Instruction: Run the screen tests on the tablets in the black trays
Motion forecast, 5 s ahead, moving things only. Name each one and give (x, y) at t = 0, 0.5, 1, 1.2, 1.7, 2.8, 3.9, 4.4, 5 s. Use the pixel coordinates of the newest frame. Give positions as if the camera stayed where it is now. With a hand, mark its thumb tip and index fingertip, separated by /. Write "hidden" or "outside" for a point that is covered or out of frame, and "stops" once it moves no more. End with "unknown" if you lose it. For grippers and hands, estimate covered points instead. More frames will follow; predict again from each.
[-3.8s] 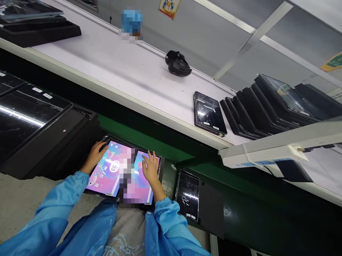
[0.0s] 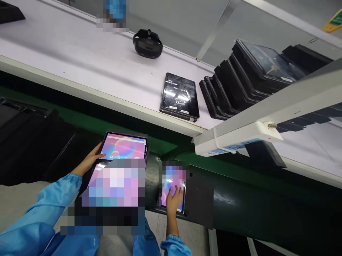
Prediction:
black tray with two tablets: (119, 171) (117, 172) (117, 169) (117, 170) (114, 175) stops
left hand: (106, 153)/(103, 142) (98, 150)/(101, 145) (90, 193)/(91, 169) (88, 182)/(92, 167) (85, 169)/(89, 163) (97, 159)/(99, 152) (96, 180)/(91, 163) (90, 178)/(90, 164) (77, 166)/(89, 162)
right hand: (172, 187)/(175, 186) (143, 169)/(147, 162) (142, 162)/(147, 157) (143, 162)/(147, 157) (141, 176)/(145, 168) (140, 181)/(146, 171) (129, 211)/(140, 188) (128, 212)/(139, 187) (130, 207)/(140, 188)

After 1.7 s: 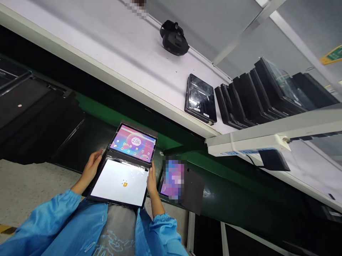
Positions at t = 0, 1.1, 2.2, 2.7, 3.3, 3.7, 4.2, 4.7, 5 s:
left hand: (101, 156)/(102, 151) (111, 147)/(111, 140) (110, 167)/(103, 150) (105, 165)/(102, 151) (94, 153)/(102, 149) (113, 142)/(111, 134) (122, 133)/(119, 127) (123, 134)/(119, 127) (125, 137)/(119, 126)
right hand: (152, 167)/(153, 160) (151, 172)/(154, 163) (140, 196)/(148, 177) (139, 197)/(148, 177) (140, 193)/(148, 177) (150, 173)/(154, 165) (150, 153)/(155, 144) stops

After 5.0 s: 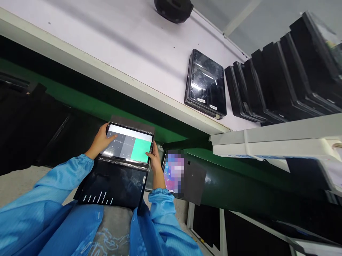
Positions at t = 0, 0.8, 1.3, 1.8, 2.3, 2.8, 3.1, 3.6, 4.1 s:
left hand: (117, 134)/(109, 123) (109, 130)/(109, 125) (105, 143)/(104, 133) (108, 146)/(104, 134) (108, 146)/(105, 134) (105, 149)/(103, 136) (105, 148)/(103, 136) (106, 148)/(103, 136) (101, 148)/(102, 138)
right hand: (147, 153)/(153, 140) (146, 152)/(153, 141) (145, 161)/(149, 153) (124, 176)/(123, 166) (130, 171)/(127, 164) (93, 211)/(91, 204) (89, 216)/(87, 203) (88, 217)/(90, 203) (88, 216)/(88, 207)

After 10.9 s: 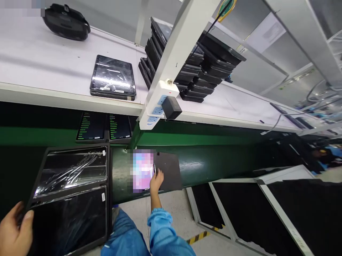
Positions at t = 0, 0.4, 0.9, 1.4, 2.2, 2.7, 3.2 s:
black tray with one tablet: (156, 171) (154, 173) (156, 173) (168, 174) (166, 177) (166, 180) (164, 180)
right hand: (156, 174)/(157, 170) (169, 187)/(165, 190) (177, 181)/(173, 189) (186, 175)/(183, 179) (175, 196)/(168, 196) (175, 201)/(164, 199) (171, 202)/(165, 198)

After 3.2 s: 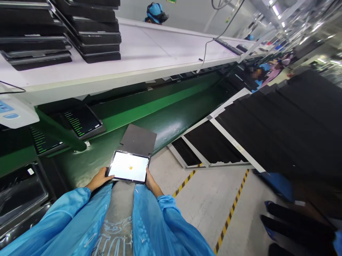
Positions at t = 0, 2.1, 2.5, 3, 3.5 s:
left hand: (114, 176)/(109, 173) (111, 162)/(111, 164) (110, 165)/(110, 168) stops

